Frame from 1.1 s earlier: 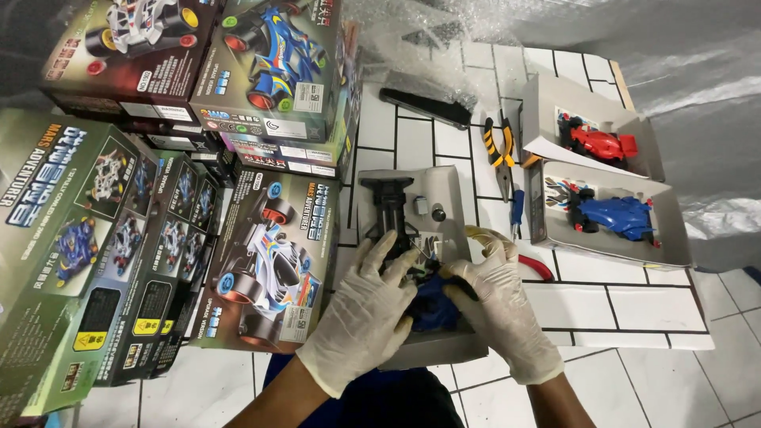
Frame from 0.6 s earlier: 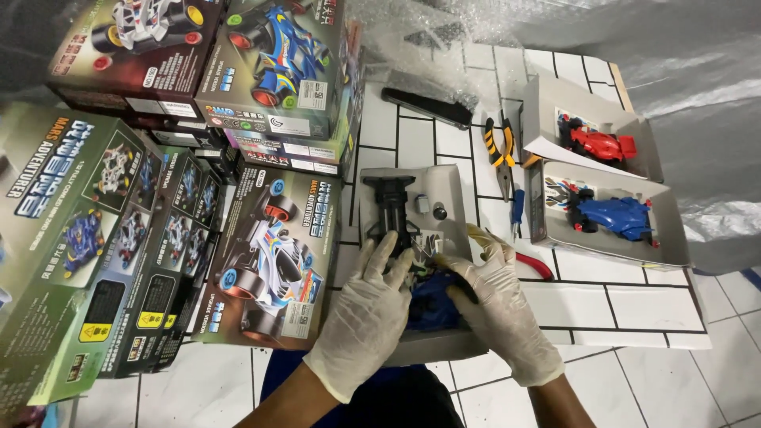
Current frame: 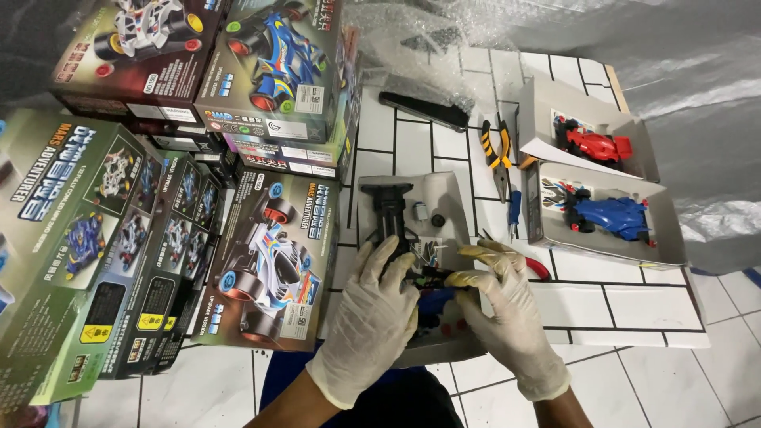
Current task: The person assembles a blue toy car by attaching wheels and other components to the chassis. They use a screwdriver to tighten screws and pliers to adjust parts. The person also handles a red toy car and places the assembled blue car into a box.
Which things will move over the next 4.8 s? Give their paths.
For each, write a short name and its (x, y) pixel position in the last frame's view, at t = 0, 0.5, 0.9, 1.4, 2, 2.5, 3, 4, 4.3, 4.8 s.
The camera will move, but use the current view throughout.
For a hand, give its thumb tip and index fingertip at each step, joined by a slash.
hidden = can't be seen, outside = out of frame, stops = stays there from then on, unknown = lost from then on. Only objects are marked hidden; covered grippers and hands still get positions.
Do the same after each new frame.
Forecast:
blue toy car body shell: (430, 302) (428, 287) (442, 271) (401, 260) (396, 238) (387, 248) (393, 254) (405, 250) (412, 252) (407, 263)
black toy car chassis: (390, 219) (390, 219) (390, 219) (390, 219) (390, 219) (390, 219) (390, 219) (394, 205) (407, 205) (403, 207)
left hand: (423, 301)/(412, 299) (409, 303)/(399, 308) (417, 263)/(413, 257) (368, 246)/(384, 229) (411, 305)/(438, 259) (383, 295)/(397, 240) (387, 293)/(396, 244) (412, 290)/(405, 220) (410, 292)/(412, 219) (409, 266)/(388, 211)
right hand: (461, 291)/(455, 281) (464, 294)/(457, 265) (477, 305)/(470, 306) (470, 312)/(457, 307) (501, 282)/(505, 251) (496, 290)/(508, 258) stops

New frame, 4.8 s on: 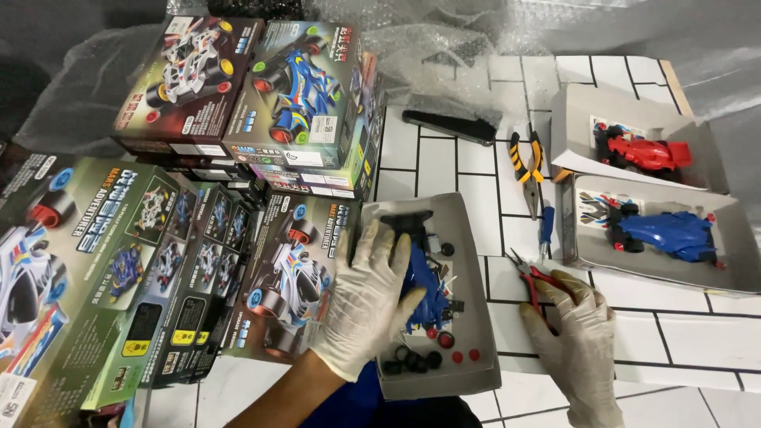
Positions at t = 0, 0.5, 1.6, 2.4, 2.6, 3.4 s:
blue toy car body shell: (422, 283) (429, 279) (427, 262) (422, 256) stops
black toy car chassis: (409, 231) (410, 230) (410, 223) (410, 220) (409, 220) (395, 220)
left hand: (425, 286)/(403, 231) (439, 317)/(409, 241) (426, 314)/(413, 249) (417, 299)/(407, 244) (419, 297)/(407, 242) (417, 308)/(396, 247)
right hand: (526, 309)/(539, 282) (527, 307)/(542, 280) (433, 314)/(443, 272) (428, 302)/(431, 256) (425, 304)/(431, 254) (441, 296)/(442, 254)

